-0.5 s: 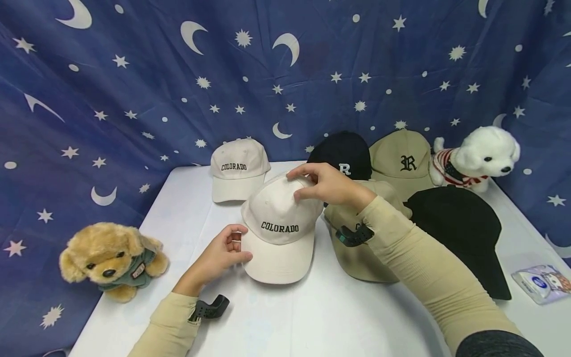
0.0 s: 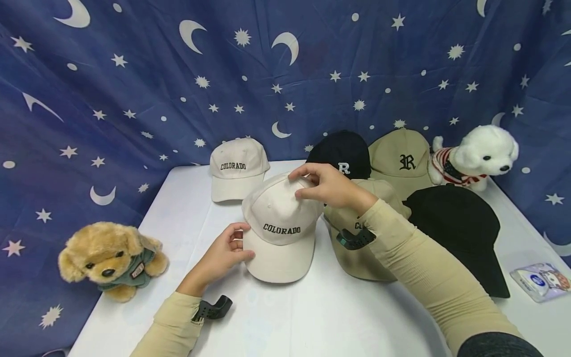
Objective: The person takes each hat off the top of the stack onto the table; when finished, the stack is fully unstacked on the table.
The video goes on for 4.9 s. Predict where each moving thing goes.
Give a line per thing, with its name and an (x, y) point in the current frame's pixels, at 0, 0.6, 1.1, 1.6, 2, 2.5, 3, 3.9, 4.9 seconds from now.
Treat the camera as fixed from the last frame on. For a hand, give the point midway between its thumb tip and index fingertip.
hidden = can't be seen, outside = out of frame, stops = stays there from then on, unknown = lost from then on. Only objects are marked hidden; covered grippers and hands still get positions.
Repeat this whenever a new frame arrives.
cream COLORADO baseball cap: (282, 229) (287, 233) (287, 233) (293, 232) (296, 232) (299, 233) stops
left hand: (251, 242) (257, 249) (257, 251) (266, 250) (270, 249) (272, 252) (271, 254) (255, 233) (224, 182)
right hand: (292, 189) (291, 191) (291, 191) (296, 191) (300, 190) (303, 191) (304, 192) (306, 194) (307, 196)

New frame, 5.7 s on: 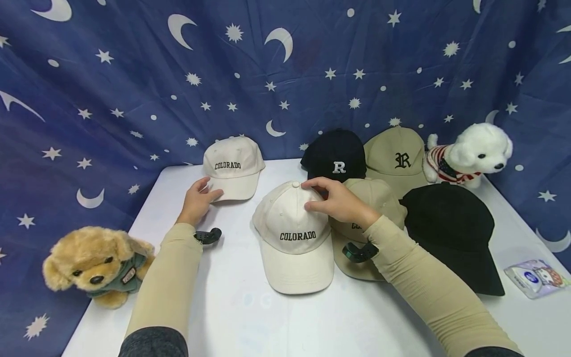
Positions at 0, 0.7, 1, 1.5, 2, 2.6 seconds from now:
cream COLORADO baseball cap: (233, 167) (236, 167) (248, 168) (265, 169) (269, 168) (274, 167)
left hand: (214, 183) (221, 185) (230, 184) (243, 184) (246, 184) (252, 182)

